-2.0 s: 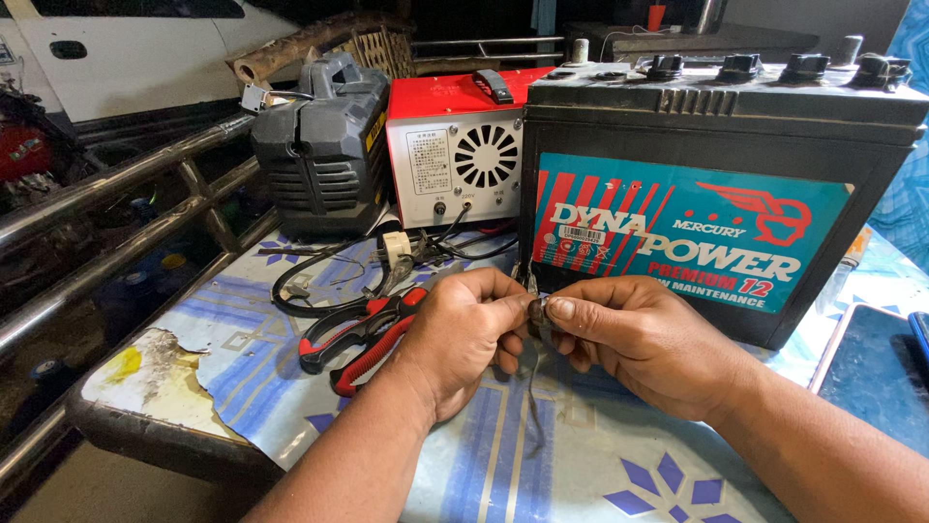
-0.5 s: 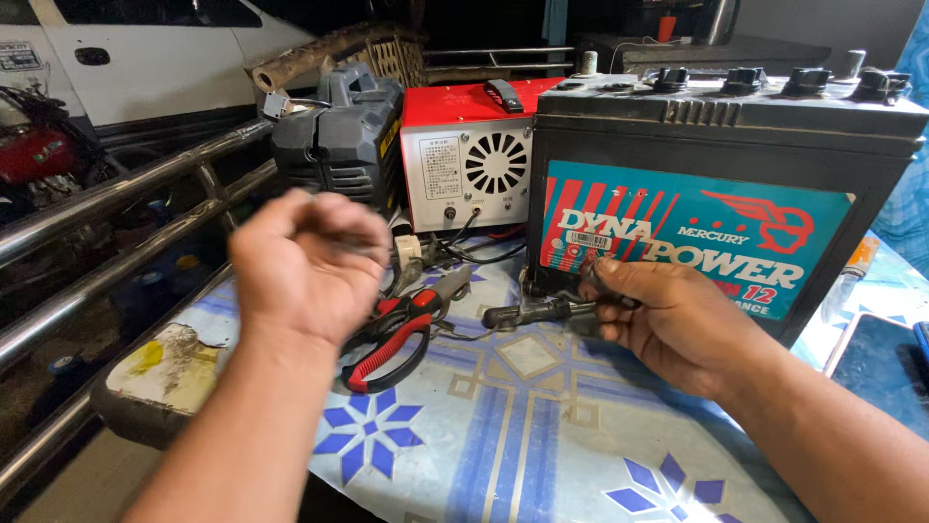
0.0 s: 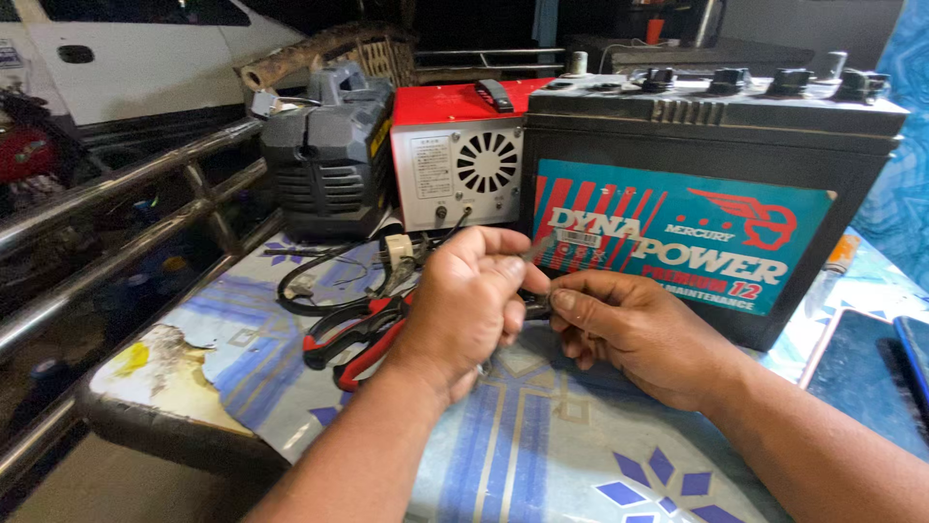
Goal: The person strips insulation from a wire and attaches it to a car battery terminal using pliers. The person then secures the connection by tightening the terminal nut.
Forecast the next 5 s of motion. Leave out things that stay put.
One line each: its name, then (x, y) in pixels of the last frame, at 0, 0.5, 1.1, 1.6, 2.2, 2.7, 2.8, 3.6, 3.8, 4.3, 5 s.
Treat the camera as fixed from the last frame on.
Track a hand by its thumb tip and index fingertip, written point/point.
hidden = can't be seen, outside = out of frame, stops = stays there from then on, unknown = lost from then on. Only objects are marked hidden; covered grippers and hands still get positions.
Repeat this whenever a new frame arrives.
small black and metal connector: (543, 305) (543, 311) (553, 311) (560, 299) (554, 300) (556, 299) (557, 298) (556, 295) (557, 290) (565, 283) (563, 285)
short gray wire: (534, 253) (526, 275) (567, 288) (545, 290) (543, 293) (566, 281) (554, 286) (538, 282) (535, 284) (517, 326) (515, 346)
left hand: (517, 261)/(528, 249) (522, 278)/(525, 287) (542, 289)/(560, 292) (556, 299)/(566, 293) (556, 304)/(564, 293) (541, 297)/(563, 291) (539, 294)/(558, 286) (547, 287)/(557, 293) (546, 289)/(555, 297) (504, 261)/(518, 290) (479, 269)/(488, 283)
right hand: (560, 292)/(546, 315) (557, 315)/(554, 312) (574, 300)/(553, 291) (576, 286)/(557, 293) (570, 291)/(558, 298) (575, 291)/(557, 278) (575, 290)/(561, 283) (577, 289)/(554, 279) (579, 287)/(558, 278) (586, 275)/(566, 277) (580, 276)/(571, 288)

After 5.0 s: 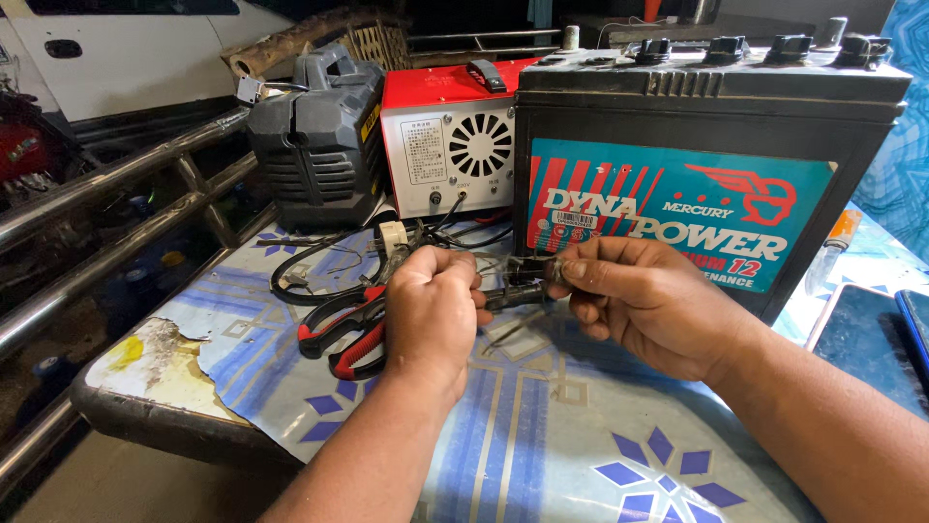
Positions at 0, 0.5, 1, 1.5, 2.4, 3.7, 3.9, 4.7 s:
small black and metal connector: (556, 270) (617, 223) (566, 263) (625, 217) (569, 268) (537, 289) (539, 286) (564, 273)
short gray wire: (508, 334) (515, 309) (521, 286) (527, 261) (536, 293) (516, 282) (515, 283) (560, 355)
left hand: (469, 256)/(480, 270) (450, 252)/(460, 260) (503, 270)/(473, 233) (512, 266)/(507, 264) (550, 296)/(552, 283) (522, 284)/(533, 291) (522, 283)/(533, 291) (569, 331)/(569, 330)
right hand: (573, 260)/(564, 273) (633, 209)/(614, 218) (589, 253)/(571, 267) (649, 208)/(624, 216) (593, 256)/(572, 272) (557, 283)/(527, 267) (561, 273)/(534, 268) (579, 253)/(570, 262)

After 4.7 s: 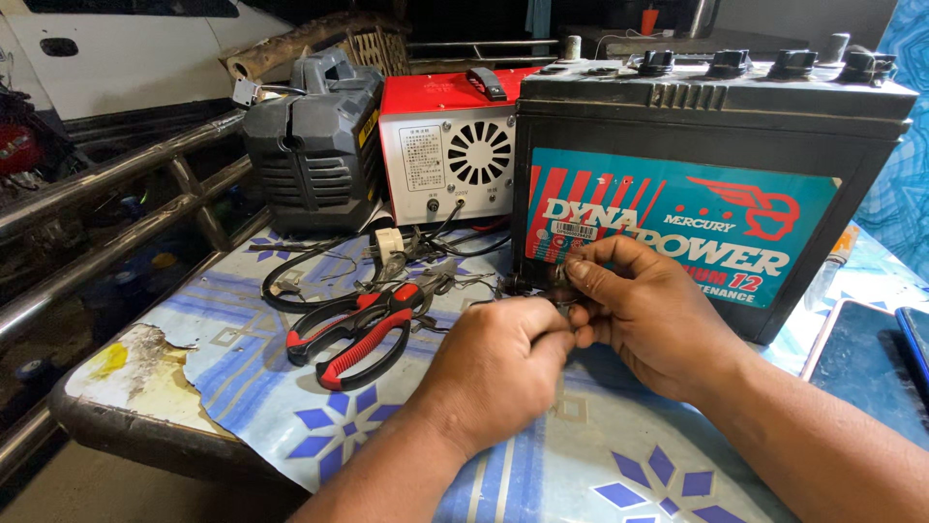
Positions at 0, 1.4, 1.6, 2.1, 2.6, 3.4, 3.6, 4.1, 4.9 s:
small black and metal connector: (565, 280) (565, 281) (566, 281) (566, 301) (562, 301) (562, 305) (562, 306) (579, 304) hidden
short gray wire: (559, 363) (544, 293) hidden hidden hidden hidden hidden hidden hidden
left hand: (569, 340)/(569, 338) (535, 293)/(529, 307) (537, 300)/(528, 311) (550, 295)/(535, 304) (542, 293)/(533, 289) (534, 287)/(532, 295) (540, 289)/(538, 290) (554, 301)/(544, 297) (545, 297)/(548, 302)
right hand: (579, 261)/(571, 270) (584, 253)/(571, 273) (583, 257)/(569, 273) (562, 267)/(550, 287) (566, 270)/(549, 289) (551, 297)/(529, 298) (563, 280)/(542, 305) (572, 279)/(556, 294) (561, 298)/(548, 308)

